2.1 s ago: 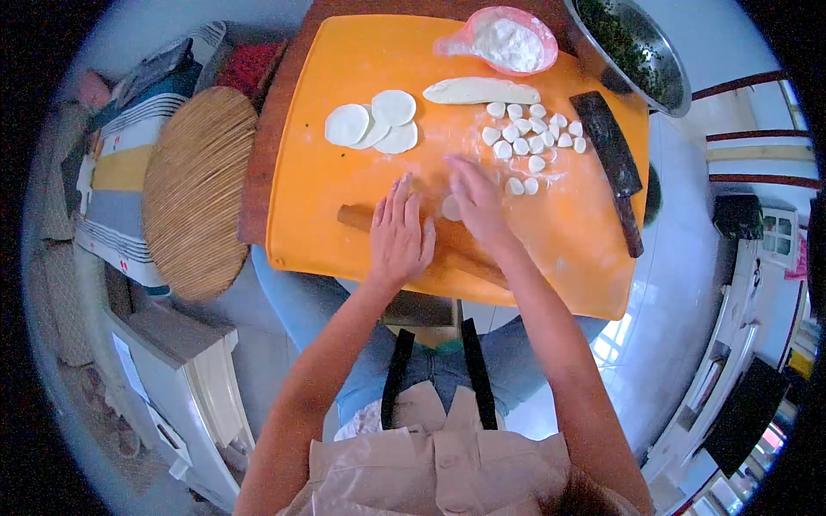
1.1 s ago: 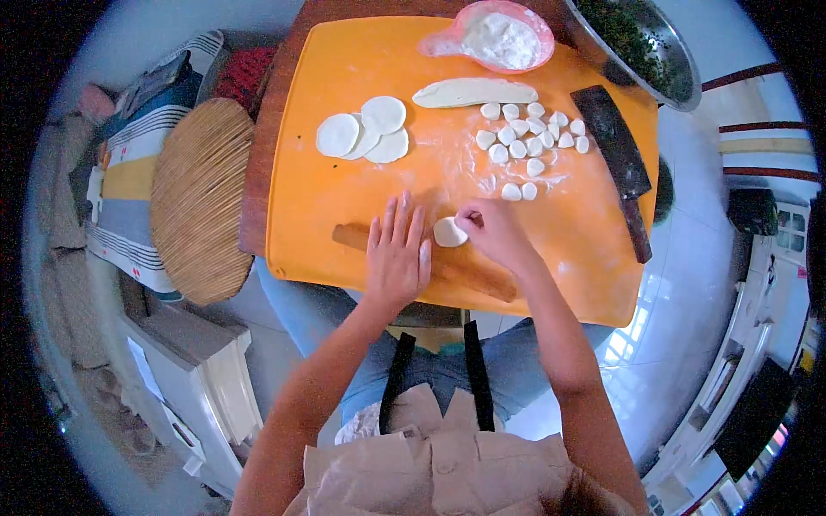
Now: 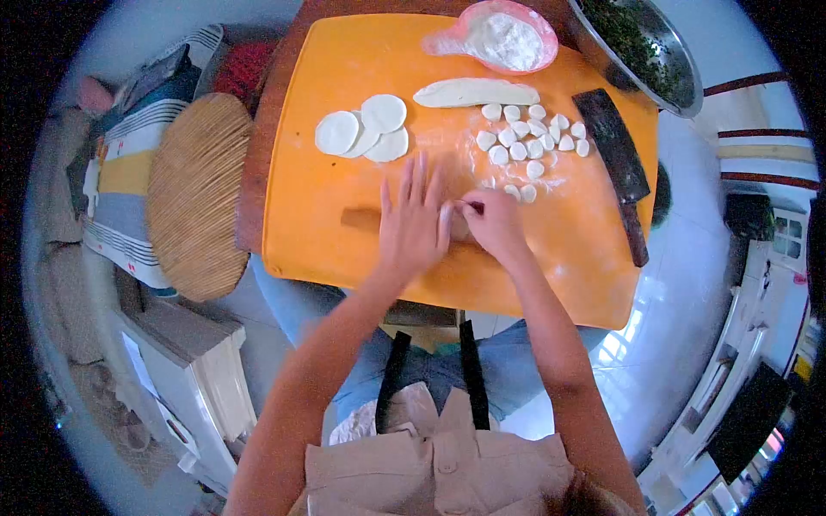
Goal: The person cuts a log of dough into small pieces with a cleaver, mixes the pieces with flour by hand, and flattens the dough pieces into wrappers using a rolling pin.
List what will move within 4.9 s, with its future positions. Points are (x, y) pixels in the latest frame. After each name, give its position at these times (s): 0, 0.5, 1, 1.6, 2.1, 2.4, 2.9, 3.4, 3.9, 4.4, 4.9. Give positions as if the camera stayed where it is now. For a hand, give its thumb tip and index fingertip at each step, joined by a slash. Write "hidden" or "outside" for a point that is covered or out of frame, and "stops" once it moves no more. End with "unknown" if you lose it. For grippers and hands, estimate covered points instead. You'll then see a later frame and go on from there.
wooden rolling pin: (432, 239) (431, 254) (433, 255) (436, 257) (443, 239) (437, 259) (443, 234) (435, 243) (436, 264) (426, 257) (425, 259)
white dough piece: (456, 221) (452, 230) (460, 223) (461, 227) (465, 228) (466, 226) (474, 227) (481, 232) (358, 109) stops
white dough piece: (498, 155) (498, 155) (498, 155) (498, 155) (498, 155) (498, 155) (498, 155) (498, 155) (496, 152) (455, 230) (443, 208)
left hand: (445, 205)/(434, 165) (438, 235)/(429, 196) unknown
right hand: (462, 210)/(466, 204) (459, 220)/(460, 218) (462, 216)/(464, 212) (466, 211)/(471, 207) (467, 223)/(467, 214) (472, 217)/(474, 206) (476, 225)/(477, 215) (481, 230)/(483, 219) (481, 173)/(488, 143) (474, 213)/(472, 200) (461, 219)/(464, 200)

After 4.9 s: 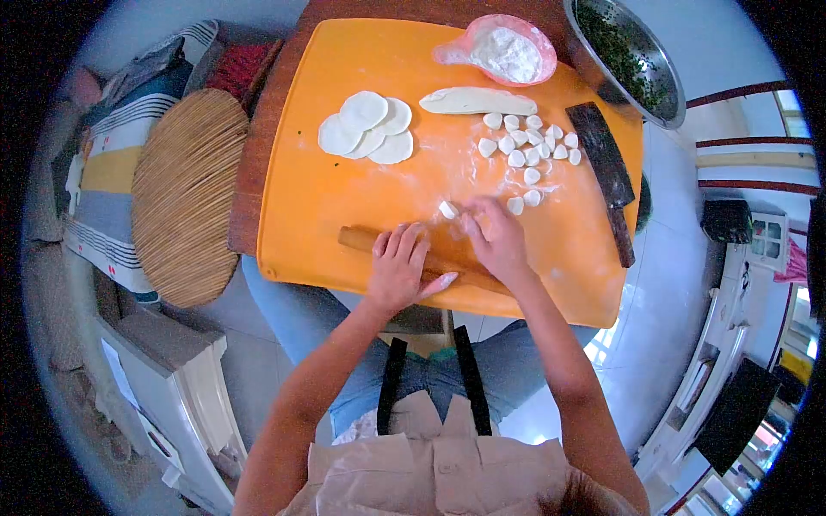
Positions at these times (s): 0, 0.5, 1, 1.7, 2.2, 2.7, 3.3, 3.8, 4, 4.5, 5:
wooden rolling pin: (429, 261) (417, 263) (422, 267) (424, 257) (424, 226) (427, 233) (423, 245) (435, 229) (427, 257) (434, 244) (440, 228)
white dough piece: (448, 210) (448, 214) (448, 218) (449, 218) (451, 217) (455, 225) (451, 235) (457, 223) (455, 227) (456, 229) (458, 221)
left hand: (450, 273)/(424, 241) (448, 276)/(421, 250) (448, 274)/(421, 251) (436, 249)/(417, 233) (439, 180)/(421, 144) (441, 192)/(427, 159) (437, 228)/(426, 189) (450, 181)/(439, 146) (436, 234)/(428, 198) (444, 224)/(435, 184) (454, 192)/(441, 149)
right hand: (466, 221)/(469, 203) (405, 207)/(416, 164) (442, 237)/(443, 214) (446, 194)/(450, 170) (451, 217)/(454, 213) (457, 217)/(459, 213) (458, 225)/(460, 222) (462, 221)/(461, 219) (462, 218)/(462, 213) (456, 222)/(457, 220) (461, 218)/(464, 215)

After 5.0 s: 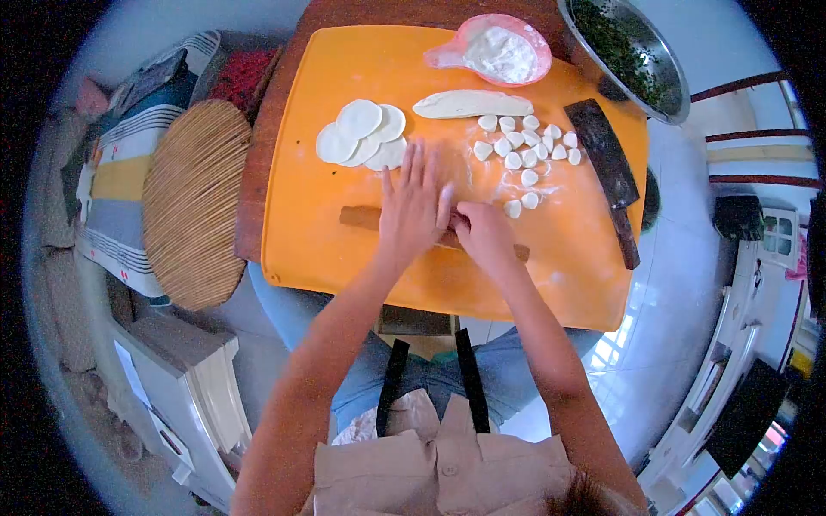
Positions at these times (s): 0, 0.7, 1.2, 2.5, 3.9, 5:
wooden rolling pin: (434, 233) (431, 252) (440, 226) (430, 267) (420, 263) (433, 246)
white dough piece: (454, 226) (458, 230) (461, 228) (372, 118) stops
white dough piece: (512, 208) (512, 208) (512, 208) hidden hidden (455, 242)
left hand: (448, 197)/(434, 155) (444, 234)/(433, 192) (452, 183)/(436, 143) (451, 283)/(426, 248) (427, 235)/(413, 203) (443, 215)/(432, 180)
right hand: (457, 222)/(460, 220) (464, 221)/(465, 217) (468, 219)/(469, 212) (482, 160)/(495, 137) (462, 200)/(476, 166) (460, 232)/(461, 223)

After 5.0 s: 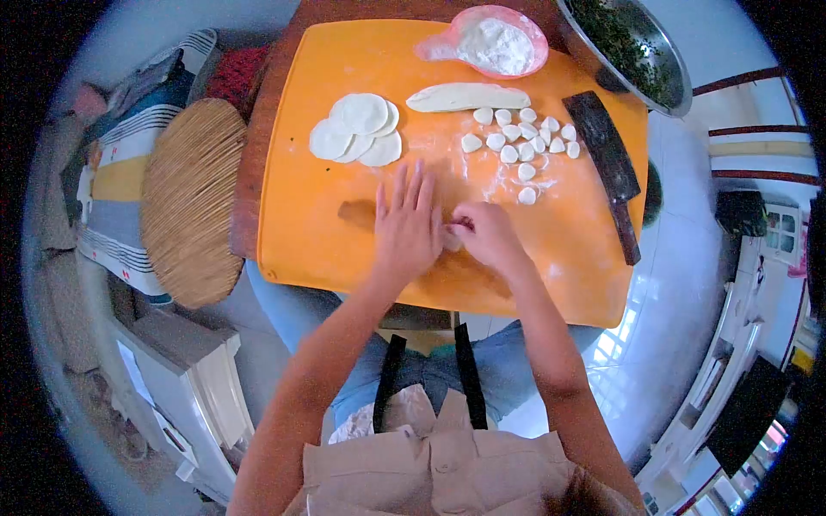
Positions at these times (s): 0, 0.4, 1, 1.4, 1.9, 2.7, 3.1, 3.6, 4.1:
wooden rolling pin: (427, 243) (433, 236) (433, 244) (436, 241) (441, 235) (448, 225) (447, 225) (439, 239) (433, 255)
white dough piece: (450, 237) (455, 228) (454, 236) (460, 231) (466, 220) (468, 222) (468, 221) (468, 216) (479, 219)
right hand: (455, 228)/(457, 219) (458, 221)/(461, 217) (457, 232)/(462, 229) (461, 226)/(464, 222) (468, 217)/(472, 211) (474, 215)/(476, 206) (474, 210)/(475, 203) (479, 203)/(478, 194) (482, 210)/(482, 195)

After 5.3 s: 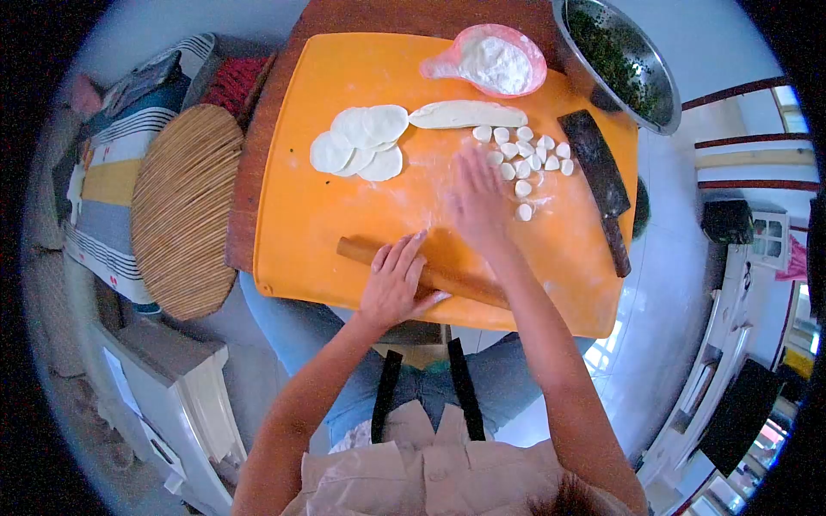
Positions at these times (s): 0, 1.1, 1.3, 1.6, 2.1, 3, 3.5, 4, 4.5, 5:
wooden rolling pin: (425, 272) (431, 271) (438, 252) (431, 275) (442, 251) (447, 256) (438, 277) (441, 268) (453, 250) (451, 251)
white dough piece: (470, 150) (455, 251) (458, 240) (456, 255) (463, 243) (465, 244) (463, 244) (460, 252) (466, 243) (469, 243)
left hand: (442, 293)/(420, 260) (438, 245)/(428, 205) (451, 205)/(439, 167) (440, 255)/(433, 215) (457, 210)/(444, 170) (456, 228)/(447, 188) (443, 263)/(437, 222) (448, 248)/(439, 210) (463, 211)/(452, 171) (458, 220)/(441, 178)
right hand: (452, 192)/(460, 157) (464, 242)/(465, 241) (460, 242)/(463, 238) (463, 247)/(467, 241) (464, 243)/(466, 234) (469, 235)/(469, 223) (470, 235)/(469, 226) (463, 246)/(465, 243) (467, 237)/(470, 230) (474, 238)/(473, 229)

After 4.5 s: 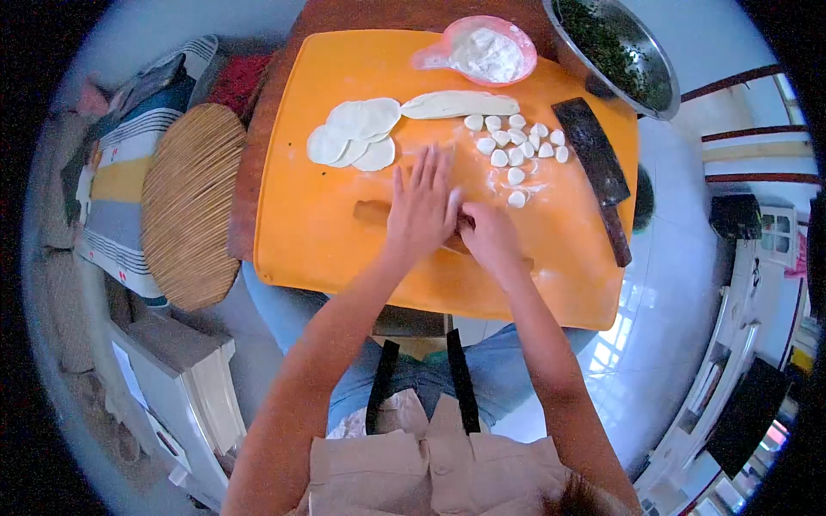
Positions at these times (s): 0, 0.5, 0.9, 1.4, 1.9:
wooden rolling pin: (444, 236) (443, 237) (443, 237) (437, 255) (434, 271)
left hand: (454, 197)/(441, 158) (450, 207)/(431, 166) (454, 203)/(437, 161) (440, 248)/(425, 206) (439, 281)/(424, 237)
right hand: (460, 224)/(463, 218) (467, 226)/(466, 216) (461, 223)/(466, 222) (464, 218)/(466, 209) (473, 207)/(473, 198)

